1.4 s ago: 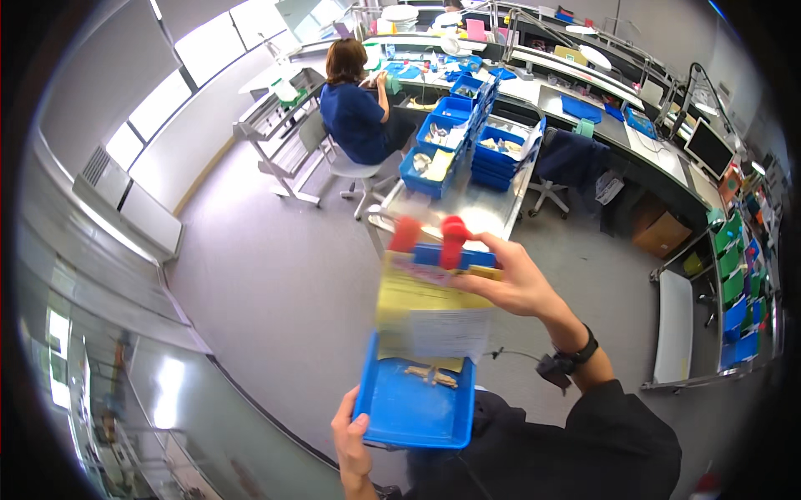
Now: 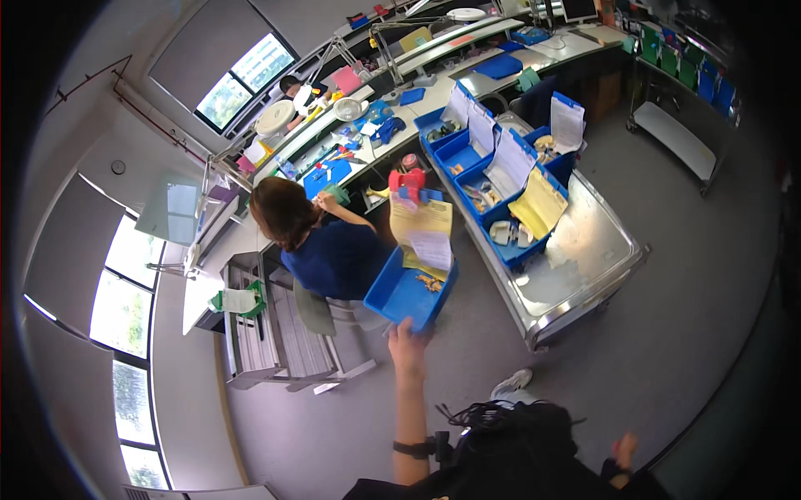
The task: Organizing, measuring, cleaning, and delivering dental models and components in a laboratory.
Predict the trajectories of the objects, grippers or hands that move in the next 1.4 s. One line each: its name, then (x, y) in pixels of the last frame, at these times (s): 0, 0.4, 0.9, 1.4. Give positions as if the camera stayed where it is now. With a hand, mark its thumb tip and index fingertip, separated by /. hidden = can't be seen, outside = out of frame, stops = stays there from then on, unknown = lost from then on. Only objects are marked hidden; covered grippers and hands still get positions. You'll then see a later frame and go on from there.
blue tray with red-clipped papers and dental model: (411, 287) (394, 212) (398, 202) (395, 199)
left hand: (405, 319)/(408, 314) (393, 232)/(400, 234) (393, 215)/(401, 220) (389, 213)/(399, 218)
right hand: (628, 429)/(624, 435) (562, 443)/(556, 449) (600, 328)/(595, 333) (582, 303)/(592, 312)

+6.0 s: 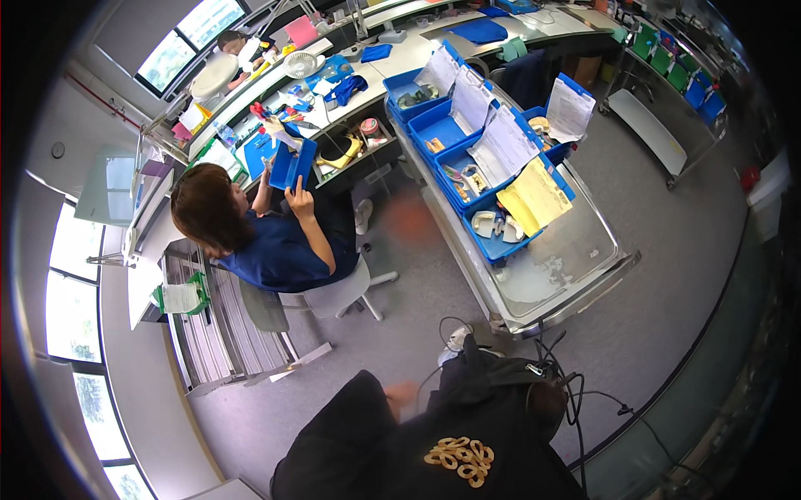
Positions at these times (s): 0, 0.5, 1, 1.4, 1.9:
left hand: (404, 395)/(414, 388) (420, 344)/(413, 338) (442, 322)/(446, 322) (432, 321)/(438, 319) (421, 301)/(431, 294)

